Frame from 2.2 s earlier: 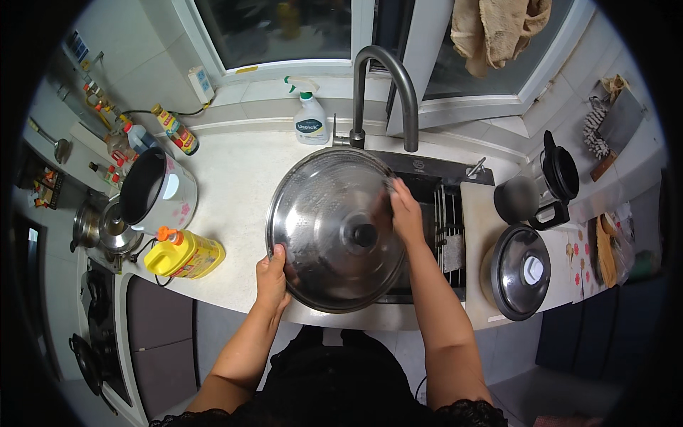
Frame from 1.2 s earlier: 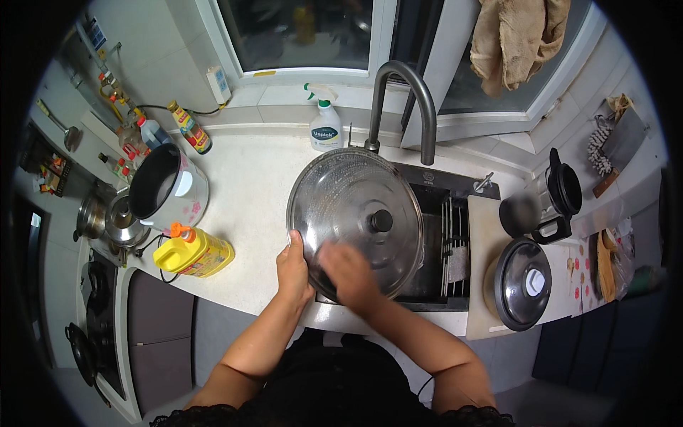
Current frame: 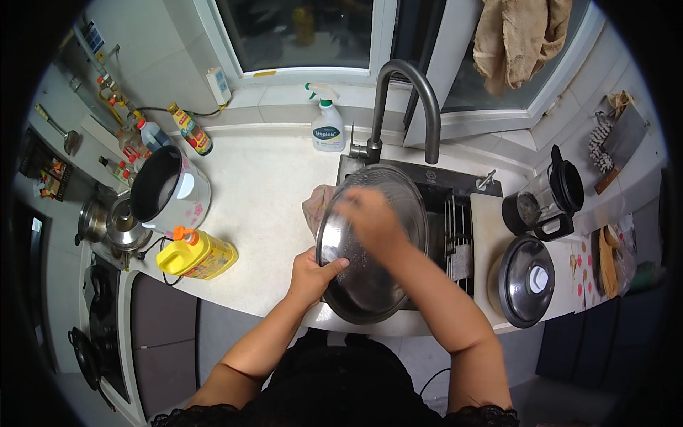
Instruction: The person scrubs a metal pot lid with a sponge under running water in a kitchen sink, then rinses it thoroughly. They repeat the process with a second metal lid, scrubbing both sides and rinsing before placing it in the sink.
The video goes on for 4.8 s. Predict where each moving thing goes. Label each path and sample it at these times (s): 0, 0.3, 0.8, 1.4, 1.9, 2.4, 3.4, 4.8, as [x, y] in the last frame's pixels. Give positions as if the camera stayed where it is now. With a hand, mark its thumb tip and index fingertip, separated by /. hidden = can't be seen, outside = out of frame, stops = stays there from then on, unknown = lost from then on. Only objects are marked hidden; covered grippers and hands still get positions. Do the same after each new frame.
large steel pot lid with black knob: [371, 243] [372, 241] [351, 233] [356, 236] [374, 253] [368, 250] [370, 246] [356, 240]
small grey scouring pad: [346, 200] [381, 199] [420, 198] [402, 179] [346, 190] [350, 180] [401, 177] [373, 181]
left hand: [346, 259]/[344, 250] [344, 263]/[341, 252] [289, 248]/[299, 248] [312, 206]/[317, 218] [312, 240]/[322, 248] [301, 244]/[313, 248] [314, 244]/[326, 250] [299, 246]/[312, 254]
right hand: [353, 213]/[345, 203] [349, 216]/[339, 207] [418, 206]/[420, 200] [402, 183]/[405, 173] [358, 190]/[359, 184] [364, 182]/[352, 173] [398, 175]/[398, 174] [373, 190]/[372, 183]

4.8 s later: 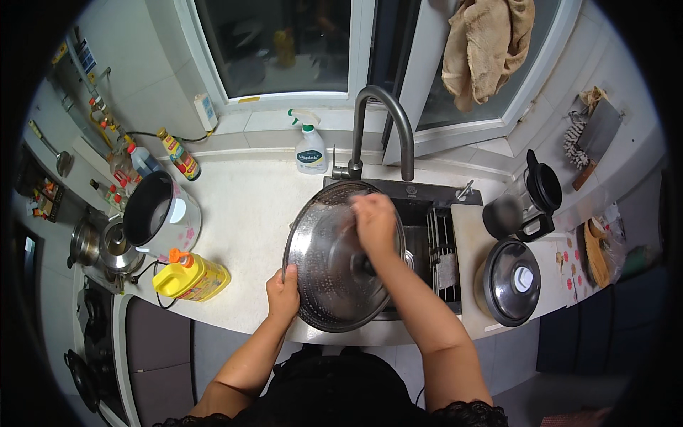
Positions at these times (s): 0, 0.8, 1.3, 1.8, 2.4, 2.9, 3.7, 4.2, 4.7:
small grey scouring pad: [355, 200] [369, 197] [341, 201] [362, 193] [360, 194] [339, 198] [380, 191] [343, 194] [299, 231]
right hand: [356, 208]/[354, 202] [366, 200]/[366, 195] [352, 200]/[352, 193] [360, 197]/[362, 192] [361, 206]/[350, 193] [338, 206]/[335, 193] [380, 191]/[383, 185] [345, 202]/[342, 193] [322, 227]/[306, 224]

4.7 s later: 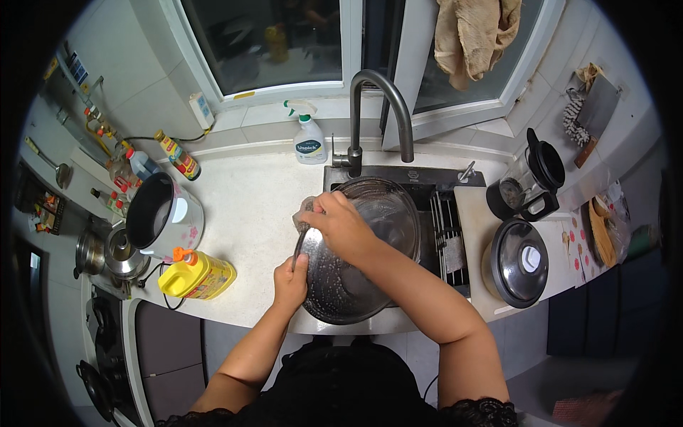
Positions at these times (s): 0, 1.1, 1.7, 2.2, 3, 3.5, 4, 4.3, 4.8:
large steel pot lid with black knob: [357, 251] [334, 232] [351, 245] [346, 238] [349, 243] [347, 234] [352, 242] stops
small grey scouring pad: [303, 220] [408, 201] [396, 185] [388, 188] [370, 190] [331, 208] [324, 203] [319, 199] [368, 168]
left hand: [304, 258]/[311, 264] [271, 256]/[285, 252] [294, 225]/[299, 225] [295, 241]/[305, 242] [304, 253]/[313, 251] [299, 249]/[308, 246] [308, 255]/[316, 254] stops
right hand: [326, 214]/[310, 212] [409, 205]/[408, 200] [403, 191]/[403, 184] [382, 194]/[384, 187] [369, 196]/[367, 189] [350, 204]/[344, 196] [370, 179]/[368, 174] [335, 195]/[333, 185] [367, 174]/[367, 164]

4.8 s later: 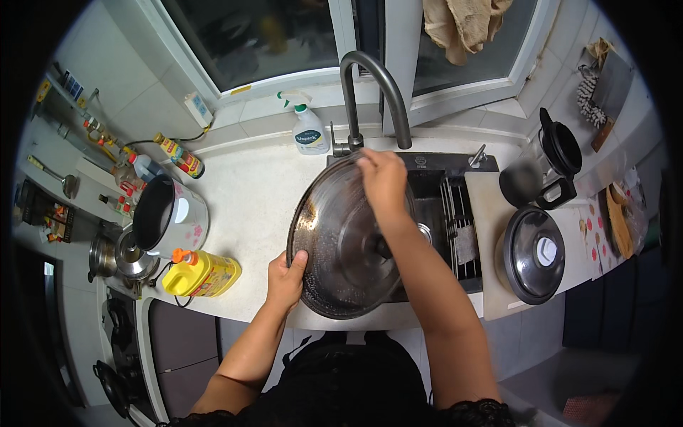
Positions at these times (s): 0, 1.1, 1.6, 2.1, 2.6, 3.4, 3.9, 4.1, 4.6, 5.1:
large steel pot lid with black knob: [350, 235] [333, 224] [330, 224] [337, 231] [331, 224] [321, 219] [334, 223] [331, 220] [321, 222] [344, 223]
small grey scouring pad: [359, 158] [321, 198] [305, 226] [327, 196] [315, 214] [340, 204] [360, 180] [313, 218] [360, 239] [318, 251]
left hand: [302, 250]/[312, 250] [278, 246]/[290, 242] [275, 244]/[286, 240] [279, 243]/[291, 242] [279, 239]/[290, 237] [292, 251]/[302, 251] [293, 252]/[304, 250] [284, 246]/[295, 242] [266, 239]/[279, 236] [275, 240]/[292, 239]
right hand: [358, 164]/[357, 153] [338, 208]/[325, 199] [321, 233]/[307, 220] [329, 220]/[317, 204] [324, 234]/[311, 218] [344, 207]/[346, 207] [356, 186]/[355, 181] [322, 217]/[320, 211] [356, 249]/[352, 240] [334, 258]/[328, 248]

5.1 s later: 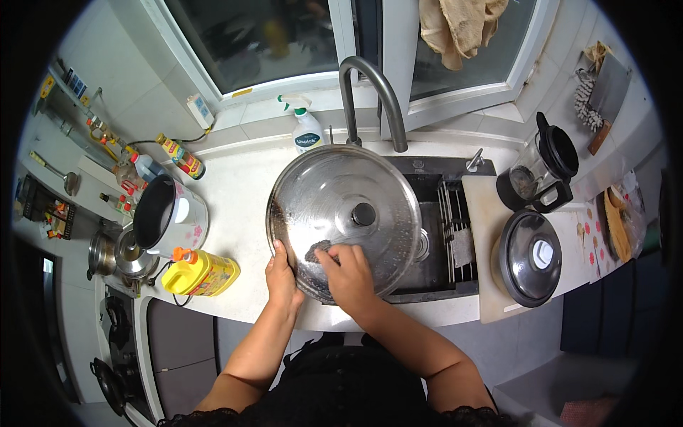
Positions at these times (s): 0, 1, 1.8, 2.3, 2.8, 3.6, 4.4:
large steel pot lid with black knob: [344, 224] [338, 227] [337, 224] [328, 220] [335, 221] [342, 229] [338, 232]
small grey scouring pad: [317, 251] [392, 219] [367, 212] [351, 226] [363, 209] [366, 228] [365, 226]
right hand: [333, 258]/[327, 249] [389, 216]/[388, 204] [365, 213]/[366, 212] [354, 228]/[356, 228] [372, 213]/[370, 195] [373, 244]/[366, 213] [366, 226]/[372, 214]

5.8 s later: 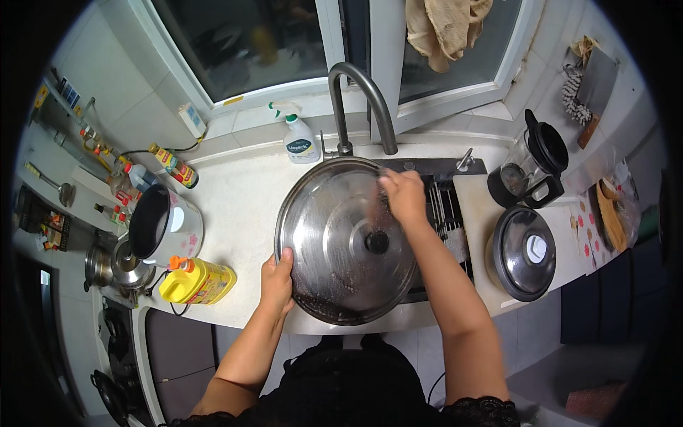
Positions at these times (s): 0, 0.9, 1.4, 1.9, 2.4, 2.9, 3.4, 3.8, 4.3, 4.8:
small grey scouring pad: [383, 176] [315, 200] [358, 179] [358, 172] [317, 197] [356, 177] [361, 180] [370, 170] [355, 172] [389, 183]
left hand: [288, 246]/[300, 246] [302, 261]/[312, 260] [306, 264]/[317, 264] [305, 258]/[316, 257] stops
right hand: [375, 187]/[380, 179] [341, 197]/[326, 190] [362, 187]/[348, 180] [366, 180]/[352, 172] [343, 190]/[325, 186] [365, 183]/[348, 176] [371, 186]/[354, 176] [372, 172]/[364, 163] [354, 174]/[350, 165] [386, 182]/[391, 179]

